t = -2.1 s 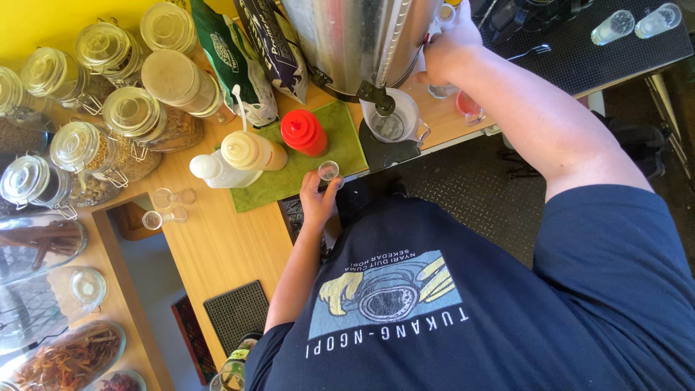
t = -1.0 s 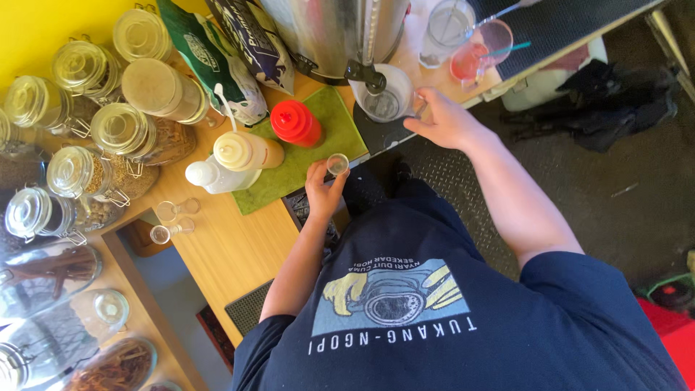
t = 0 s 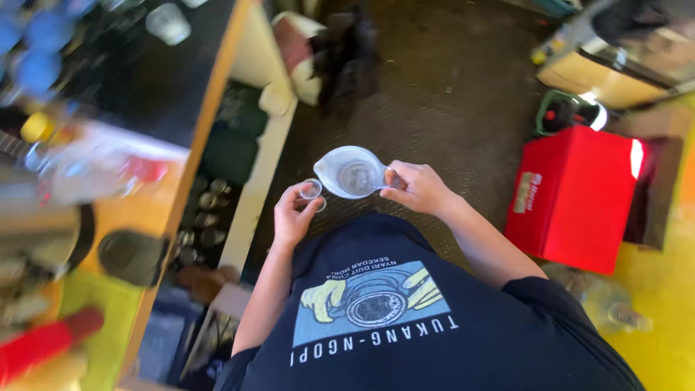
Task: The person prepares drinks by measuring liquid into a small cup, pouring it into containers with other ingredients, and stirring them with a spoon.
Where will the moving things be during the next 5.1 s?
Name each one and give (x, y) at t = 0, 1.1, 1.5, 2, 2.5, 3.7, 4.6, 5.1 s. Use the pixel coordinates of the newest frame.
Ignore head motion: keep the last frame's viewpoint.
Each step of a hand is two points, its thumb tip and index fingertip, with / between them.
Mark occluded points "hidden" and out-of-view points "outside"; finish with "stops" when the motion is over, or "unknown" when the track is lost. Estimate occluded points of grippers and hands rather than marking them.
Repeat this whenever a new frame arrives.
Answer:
small clear plastic jigger: (311, 191) outside outside outside outside outside outside outside
clear plastic measuring jug: (352, 173) (646, 6) outside outside outside outside outside outside
left hand: (319, 201)/(310, 187) outside outside outside outside outside outside outside
right hand: (380, 196)/(392, 184) (659, 32)/(667, 36) outside outside outside outside outside outside

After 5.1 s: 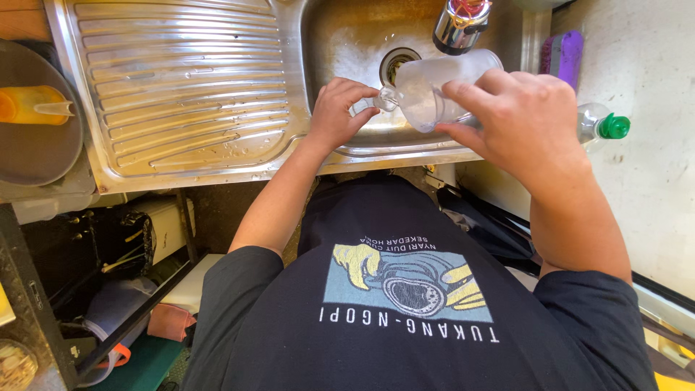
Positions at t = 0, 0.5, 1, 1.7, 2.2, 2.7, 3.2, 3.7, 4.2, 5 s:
small clear plastic jigger: (384, 100) (388, 101) (369, 111) outside outside outside outside outside outside outside
clear plastic measuring jug: (445, 90) (451, 89) (455, 149) (400, 204) (369, 271) outside outside outside outside outside
left hand: (378, 111)/(375, 94) (377, 113)/(375, 98) (359, 120)/(362, 107) outside outside outside outside outside outside outside
right hand: (438, 127)/(448, 91) (436, 141)/(439, 114) (451, 171)/(468, 148) (431, 215)/(438, 189) (404, 262)/(402, 244) outside/(320, 385) outside outside outside outside

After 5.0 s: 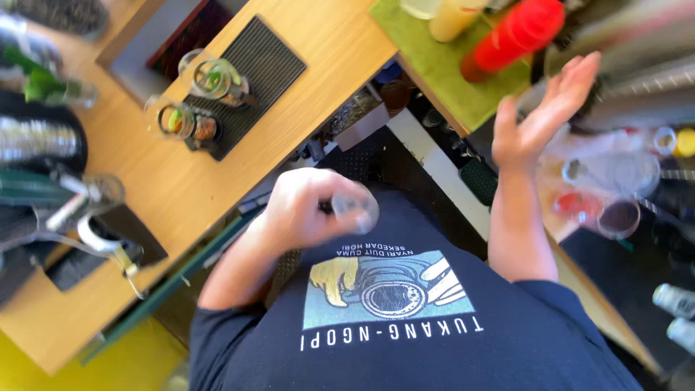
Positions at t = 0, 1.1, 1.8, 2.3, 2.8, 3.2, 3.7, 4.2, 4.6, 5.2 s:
small clear plastic jigger: (353, 210) (142, 156) (164, 147) (155, 142) (150, 138) (149, 136) (145, 132) (142, 131) (139, 121) (99, 106)
red squeeze bottle: (513, 39) (310, 128) (174, 85) (147, 82) (135, 75) (137, 73) (134, 75) (149, 112) (265, 87) (274, 89)
left hand: (363, 220)/(359, 201) (158, 164)/(132, 153) (170, 159)/(146, 134) (163, 154)/(140, 132) (158, 149)/(137, 129) (157, 147)/(136, 126) (153, 143)/(130, 124) (151, 142)/(126, 122) (141, 134)/(127, 121) (96, 127)/(86, 107)
right hand: (506, 108)/(581, 79) (325, 144)/(301, 75) (185, 156)/(141, 119) (168, 159)/(128, 117) (154, 151)/(116, 104) (150, 145)/(118, 98) (146, 145)/(110, 97) (180, 151)/(128, 98) (262, 110)/(279, 53) (271, 112)/(299, 59)

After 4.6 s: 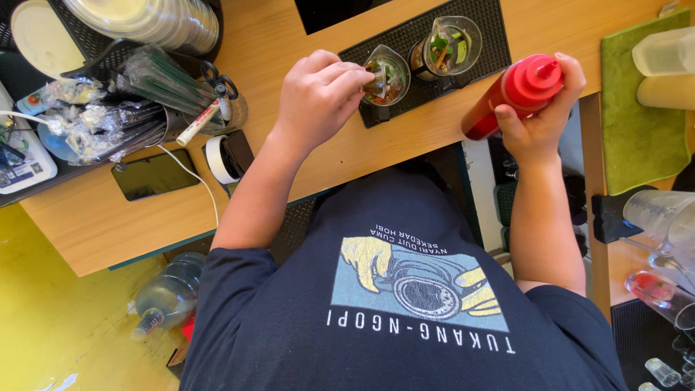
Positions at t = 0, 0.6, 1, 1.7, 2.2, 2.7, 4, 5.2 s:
small clear plastic jigger: (374, 79) (405, 71) (396, 70) (370, 78) (380, 105) (483, 80) (483, 69) (470, 55)
red squeeze bottle: (515, 96) (516, 99) (518, 98) (517, 101) (531, 94) outside outside (585, 42)
left hand: (361, 92)/(367, 75) (377, 90)/(396, 69) (375, 91)/(385, 80) (359, 79)/(340, 69) (361, 124)/(367, 98) (468, 97)/(476, 69) (475, 87)/(474, 61) (461, 73)/(458, 45)
right hand: (490, 115)/(551, 66) (495, 120)/(561, 80) (495, 116)/(564, 78) (484, 117)/(563, 84) (507, 105)/(589, 63) (586, 104)/(564, 52) (582, 93)/(557, 30) (556, 92)/(582, 13)

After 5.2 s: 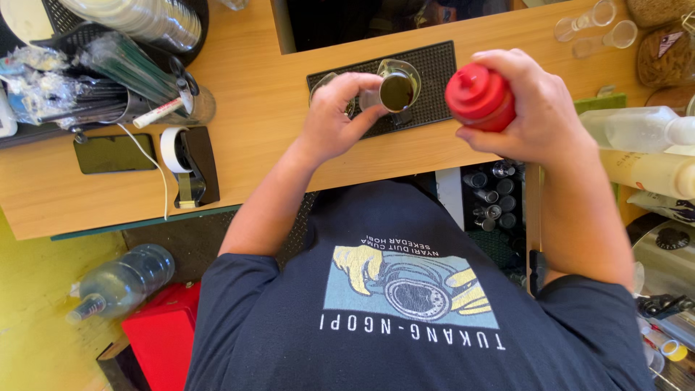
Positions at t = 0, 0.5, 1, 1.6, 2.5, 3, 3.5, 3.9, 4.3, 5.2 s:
small clear plastic jigger: (393, 93) (406, 75) (408, 71) (408, 72) (385, 82) (364, 116) (351, 118) (351, 116) (348, 118) (326, 91)
red squeeze bottle: (481, 99) (506, 107) (517, 105) (524, 104) (528, 103) (509, 83) (482, 87) (481, 86) (483, 87) (501, 98)
left hand: (385, 108)/(383, 83) (382, 86)/(399, 67) (378, 90)/(394, 73) (388, 96)/(393, 83) (352, 69)/(353, 73) (351, 134)/(351, 110) (344, 138)/(345, 112) (345, 136)/(346, 111) (349, 136)/(349, 109) (307, 107)/(312, 92)
right hand: (462, 139)/(474, 74) (483, 119)/(548, 85) (504, 116)/(571, 84) (512, 110)/(582, 82) (508, 111)/(595, 67) (440, 132)/(387, 97) (418, 133)/(375, 87) (406, 130)/(376, 90) (414, 132)/(369, 87) (484, 110)/(547, 73)

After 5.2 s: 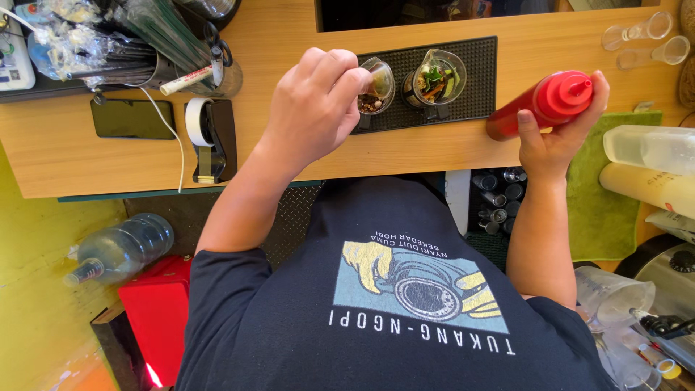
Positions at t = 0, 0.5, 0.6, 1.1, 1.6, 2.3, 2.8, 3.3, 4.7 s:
small clear plastic jigger: (376, 79) (371, 84) (373, 82) (368, 90) (362, 88) (395, 123) (418, 124) (415, 123) (443, 79)
red squeeze bottle: (542, 105) (540, 105) (542, 104) (544, 105) (545, 105) (562, 106) (582, 131) (579, 124) (598, 238)
left hand: (351, 94)/(362, 79) (352, 95)/(360, 83) (352, 98)/(360, 88) (349, 109)/(357, 102) (346, 93)/(338, 88) (373, 138)/(383, 112) (407, 139)/(409, 113) (406, 138)/(409, 113) (416, 83)/(435, 73)
right hand: (523, 115)/(596, 84) (515, 116)/(590, 83) (516, 115)/(592, 83) (520, 113)/(596, 83) (522, 115)/(597, 84) (532, 134)/(605, 61) (499, 159)/(478, 114) (498, 161)/(484, 110) (589, 236)/(643, 235)

